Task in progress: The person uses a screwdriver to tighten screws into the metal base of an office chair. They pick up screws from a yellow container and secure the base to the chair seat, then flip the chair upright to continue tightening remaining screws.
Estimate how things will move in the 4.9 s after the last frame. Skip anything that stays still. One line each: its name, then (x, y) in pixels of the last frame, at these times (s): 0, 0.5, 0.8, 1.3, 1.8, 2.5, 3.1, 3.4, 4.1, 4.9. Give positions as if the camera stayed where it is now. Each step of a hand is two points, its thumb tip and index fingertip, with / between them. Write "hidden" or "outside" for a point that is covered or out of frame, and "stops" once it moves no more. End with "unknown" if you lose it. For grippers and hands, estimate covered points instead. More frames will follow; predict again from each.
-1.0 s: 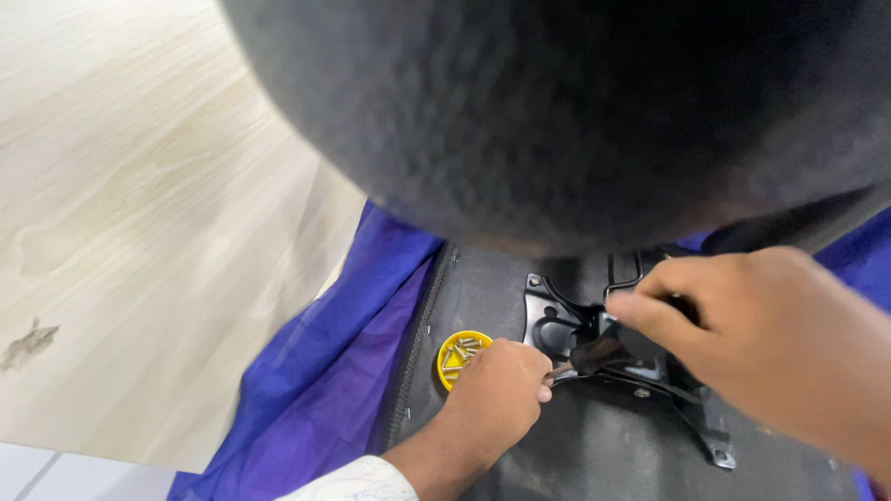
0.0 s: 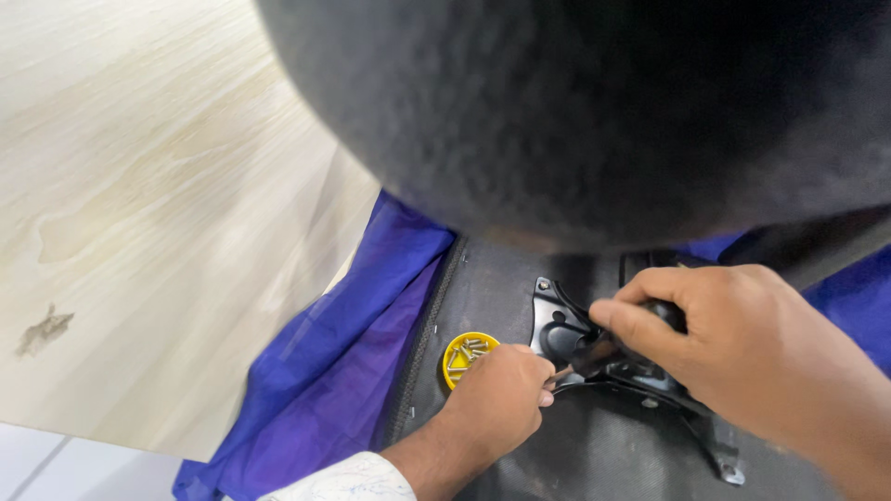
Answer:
black-handled screwdriver: (613, 348) (618, 355) (620, 365) (611, 378) (583, 365) (605, 360) (603, 366) (605, 370) (614, 385) (617, 455)
left hand: (544, 394)/(544, 392) (542, 397)/(544, 394) (545, 402)/(551, 394) (551, 397)/(550, 392) (543, 390)/(547, 382) (547, 388)/(560, 369) (577, 394)/(574, 361) (571, 384)/(585, 358) (586, 403)/(598, 367) (586, 415)/(586, 402)
right hand: (622, 327)/(638, 329) (638, 361)/(624, 317) (634, 348)/(651, 347) (630, 371)/(641, 369) (600, 369)/(619, 332) (612, 320)/(634, 319) (612, 347)/(639, 327) (633, 375)/(621, 334) (629, 398)/(659, 374) outside/(612, 475)

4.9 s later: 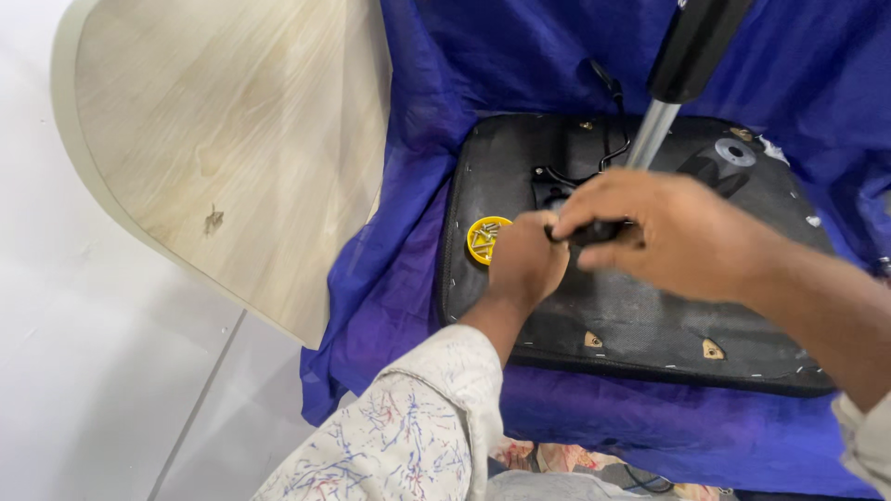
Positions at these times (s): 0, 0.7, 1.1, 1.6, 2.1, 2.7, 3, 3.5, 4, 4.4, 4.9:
black-handled screwdriver: (582, 234) (576, 188) (570, 190) (573, 194) (564, 199) (563, 197) (568, 189) (558, 190) (556, 185) (566, 186) (564, 195)
left hand: (568, 234)/(568, 227) (537, 239)/(536, 231) (533, 237)/(532, 235) (533, 244)/(532, 236) (540, 249)/(532, 244) (544, 248)/(536, 241) (545, 242)/(537, 239) (540, 243)/(539, 241) (537, 242)/(536, 240) (533, 243)/(528, 243) (533, 250)/(532, 248)
right hand: (584, 252)/(562, 220) (576, 171)/(581, 145) (559, 176)/(570, 151) (579, 189)/(562, 180) (569, 173)/(563, 149) (549, 156)/(574, 157) (554, 150)/(577, 153) (565, 174)/(545, 151) (554, 172)/(545, 145) (557, 182)/(567, 157) (552, 173)/(569, 149)

